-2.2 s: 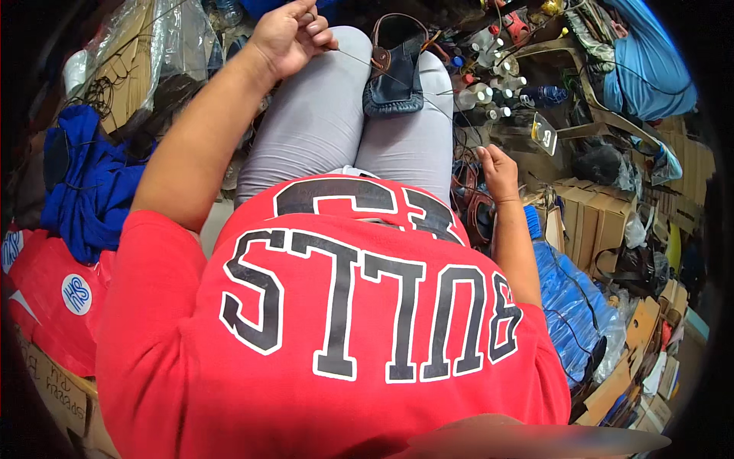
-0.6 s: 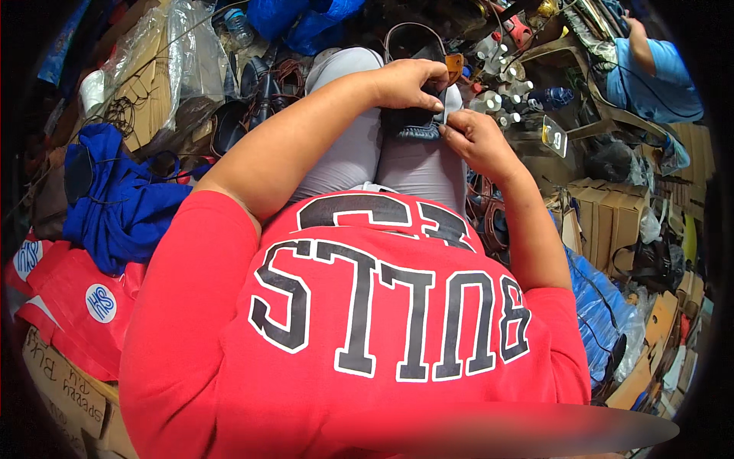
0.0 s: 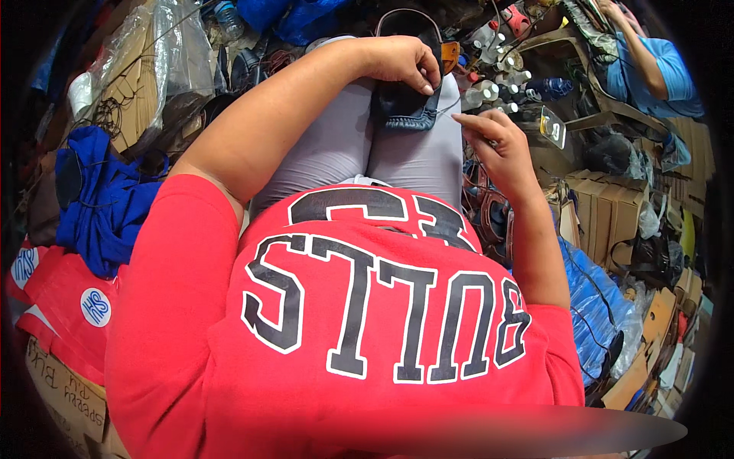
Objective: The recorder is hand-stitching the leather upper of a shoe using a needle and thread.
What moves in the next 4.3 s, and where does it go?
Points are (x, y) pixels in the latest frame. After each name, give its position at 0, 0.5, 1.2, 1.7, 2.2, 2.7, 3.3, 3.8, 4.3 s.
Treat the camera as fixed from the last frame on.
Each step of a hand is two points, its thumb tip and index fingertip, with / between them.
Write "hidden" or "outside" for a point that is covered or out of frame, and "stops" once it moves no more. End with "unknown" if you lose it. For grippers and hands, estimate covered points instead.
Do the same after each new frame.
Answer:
black thread with needles: (450, 108) (438, 107) (434, 103) (434, 102) (428, 103) (415, 100) (415, 98) (420, 102) (419, 102)
left hand: (426, 94)/(430, 88) (415, 91)/(430, 90) (416, 100)/(432, 95) (414, 98)/(432, 91) (403, 66)/(428, 58) (376, 89)/(379, 83) (366, 87)/(378, 85) (389, 93)/(403, 93) (393, 96)/(403, 98)
right hand: (469, 136)/(458, 117) (462, 121)/(449, 106) (452, 116)/(441, 104) (450, 116)/(440, 103) (439, 114)/(433, 101) (443, 127)/(430, 104) (445, 128)/(431, 110) (457, 119)/(431, 102) (455, 119)/(430, 102)

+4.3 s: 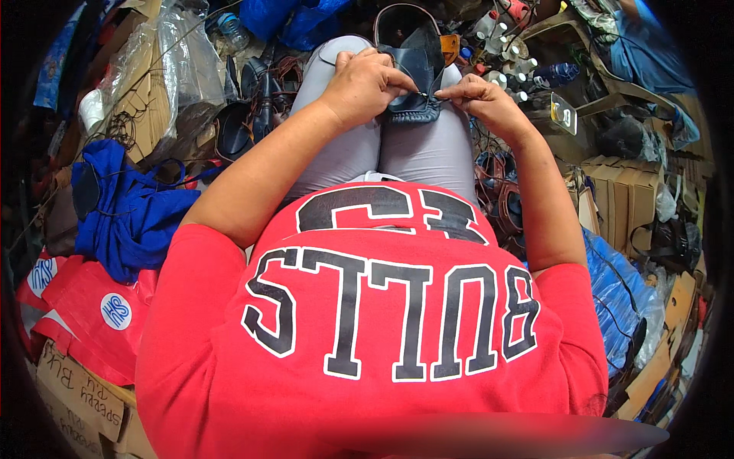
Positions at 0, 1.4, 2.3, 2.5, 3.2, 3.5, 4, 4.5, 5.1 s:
black thread with needles: (427, 95) (444, 99) (461, 91) (448, 95) (457, 82) (454, 108) (454, 107) (446, 100) (437, 98)
left hand: (400, 91)/(410, 92) (400, 95)/(401, 91) (410, 97)/(415, 95) (405, 98)/(408, 96) (416, 91)/(419, 86) (329, 105)/(331, 97) (250, 65)/(251, 38) (425, 97)/(421, 83) (418, 99)/(430, 94)
right hand: (463, 109)/(437, 95) (455, 108)/(457, 104) (479, 80)/(482, 74) (467, 89)/(468, 82) (502, 43)/(485, 44) (477, 120)/(477, 119) (533, 155)/(529, 143) (456, 98)/(449, 92) (458, 113)/(443, 105)

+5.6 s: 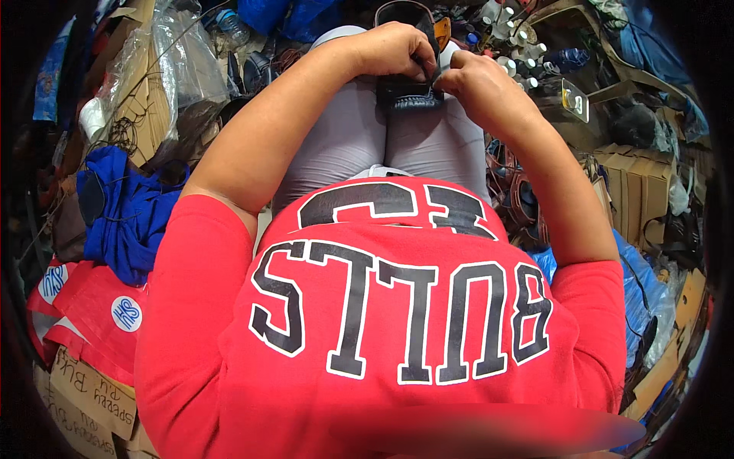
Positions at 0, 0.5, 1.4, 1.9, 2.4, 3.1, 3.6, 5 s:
black thread with needles: (435, 80) (458, 89) (452, 92) (462, 101) (462, 101) (450, 108) (464, 108) (445, 95)
left hand: (416, 82)/(428, 72) (367, 107)/(366, 95) (293, 5)/(284, 37) (407, 12)/(392, 7) (444, 70)/(432, 59) (455, 86)/(442, 71) (450, 82)/(439, 66) (432, 84)/(445, 78)
right hand: (454, 89)/(438, 87) (557, 93)/(536, 79) (511, 128)/(520, 141) (560, 136)/(547, 132) (542, 111)/(528, 106) (461, 117)/(479, 126) (481, 132)/(499, 144) (474, 104)/(459, 95)

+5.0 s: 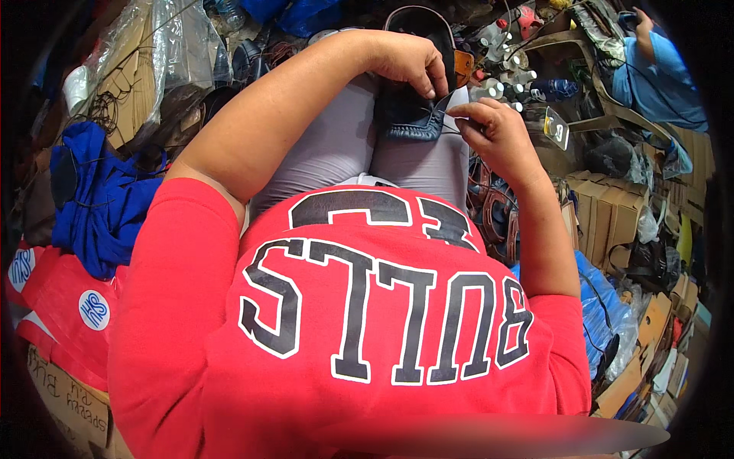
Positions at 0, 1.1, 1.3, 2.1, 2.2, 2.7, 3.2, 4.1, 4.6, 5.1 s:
black thread with needles: (444, 116) (443, 113) (441, 110) (433, 109) (425, 109) (424, 111) (427, 110) stops
left hand: (427, 100)/(439, 96) (430, 101)/(439, 96) (429, 102)/(438, 95) (372, 64)/(398, 59) (363, 92)/(390, 89) (316, 88)/(333, 78) (391, 102)/(399, 97) (412, 102)/(421, 102) (393, 107)/(404, 106) (391, 104)/(405, 105)
right hand: (466, 126)/(453, 115) (462, 122)/(451, 112) (461, 121)/(448, 109) (453, 131)/(444, 117) (449, 135)/(440, 117) (452, 143)/(438, 117) (453, 140)/(438, 116) (467, 128)/(437, 110) (449, 127)/(438, 109) (453, 128)/(439, 110)

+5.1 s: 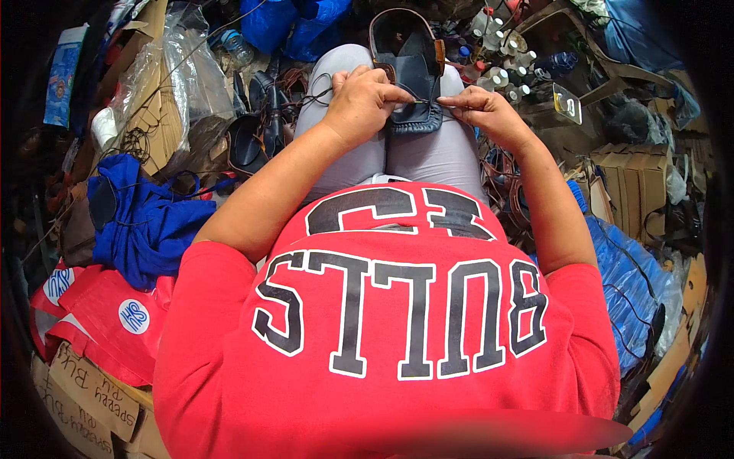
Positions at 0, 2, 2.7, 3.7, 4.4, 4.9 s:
black thread with needles: (429, 102) (437, 100) (449, 82) (456, 105) (441, 107) (433, 105)
left hand: (394, 105)/(407, 104) (405, 101)/(410, 101) (421, 96)/(416, 96) (415, 99)/(423, 70) (422, 105)/(431, 98) (412, 109)/(429, 102)
right hand: (457, 117)/(441, 102) (452, 98)/(451, 95) (509, 37)/(494, 39) (474, 101)/(466, 94) (456, 116)/(445, 105) (454, 109)/(443, 110)

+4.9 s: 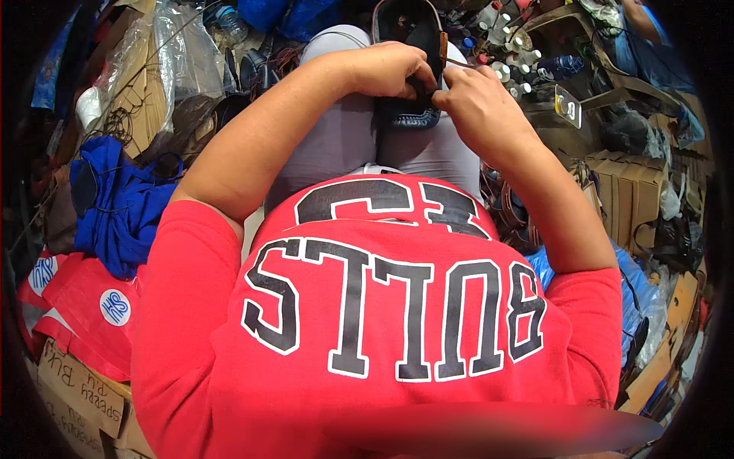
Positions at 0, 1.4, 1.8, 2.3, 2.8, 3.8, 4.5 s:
black thread with needles: (434, 96) (464, 106) (455, 98) (459, 96) (448, 101) (447, 92) (448, 86)
left hand: (411, 99)/(430, 93) (317, 118)/(309, 125) (276, 8)/(270, 40) (367, 40)/(365, 25) (437, 85)/(437, 58) (431, 76)/(436, 68) (432, 81)/(446, 75)
right hand: (456, 104)/(444, 103) (488, 126)/(493, 135) (495, 130)/(506, 141) (531, 95)/(529, 82) (452, 107)/(464, 107) (467, 99)/(456, 89) (470, 94)/(454, 84)

